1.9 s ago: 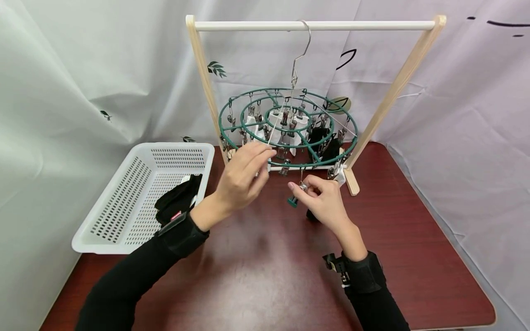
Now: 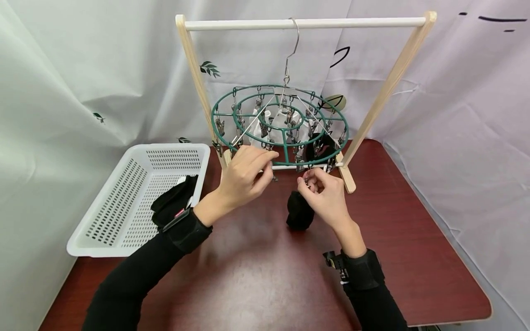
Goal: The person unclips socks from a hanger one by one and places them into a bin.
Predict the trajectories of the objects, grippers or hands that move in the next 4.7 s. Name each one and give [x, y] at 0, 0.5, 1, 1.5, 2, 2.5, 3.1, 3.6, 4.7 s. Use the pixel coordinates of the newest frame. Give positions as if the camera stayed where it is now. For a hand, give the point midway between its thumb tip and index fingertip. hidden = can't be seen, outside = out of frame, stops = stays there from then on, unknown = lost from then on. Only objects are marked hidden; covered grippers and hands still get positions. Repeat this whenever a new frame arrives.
black sock: [300, 211] [288, 214] [280, 212] [274, 210] [274, 211] [265, 216] [260, 214] [227, 200] hidden
left hand: [274, 158] [267, 164] [258, 158] [263, 196] [280, 206] [275, 207] [269, 201] [233, 179] unknown
right hand: [304, 180] [292, 185] [285, 190] [284, 188] [288, 188] [299, 188] stops

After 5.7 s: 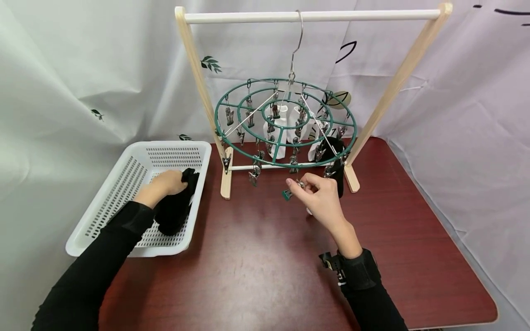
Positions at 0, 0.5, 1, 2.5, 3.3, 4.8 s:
white sock: [309, 211] [309, 211] [309, 211] [296, 211] [273, 205] [271, 212]

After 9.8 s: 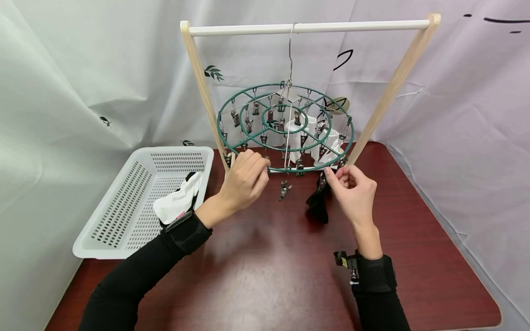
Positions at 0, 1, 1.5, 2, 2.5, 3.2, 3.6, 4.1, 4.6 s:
black sock: [318, 205] [307, 219] [298, 221] [290, 219] [282, 216] [264, 211] [259, 209] [257, 207] [235, 198]
left hand: [267, 165] [289, 163] [284, 166] [271, 163] [275, 200] [272, 204] [265, 203] [262, 200] [241, 185]
right hand: [329, 175] [309, 188] [303, 188] [291, 193] [288, 192] [301, 194] [302, 192] [306, 191] [306, 192]

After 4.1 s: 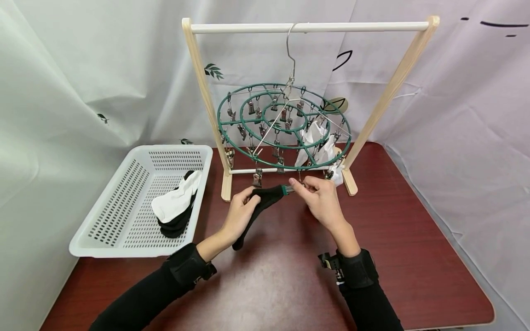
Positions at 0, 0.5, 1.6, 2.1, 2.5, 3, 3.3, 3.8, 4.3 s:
black sock: [257, 206] [234, 197] [169, 197] [169, 196] [169, 202] stops
black sock: hidden hidden hidden hidden hidden hidden hidden [316, 198] [307, 208]
left hand: [261, 200] [241, 184] [175, 183] [181, 186] [226, 148] [282, 167] [277, 168] [269, 167] [275, 166]
right hand: [305, 190] [305, 191] [307, 194] [305, 195] [304, 196] [303, 197] [302, 200] [315, 180] [304, 190]

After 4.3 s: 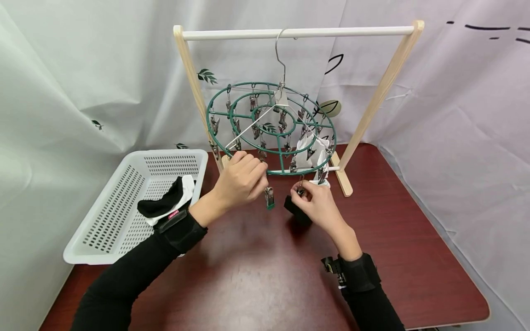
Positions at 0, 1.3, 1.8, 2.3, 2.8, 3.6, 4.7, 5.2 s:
black sock: [297, 210] [284, 218] [282, 221] [272, 224] [262, 230] [258, 226] [172, 192] [175, 205]
left hand: [265, 169] [254, 173] [274, 212] [275, 220] [273, 219] [270, 211] [180, 177] [181, 191]
right hand: [295, 192] [287, 197] [285, 197] [289, 194] [297, 197] stops

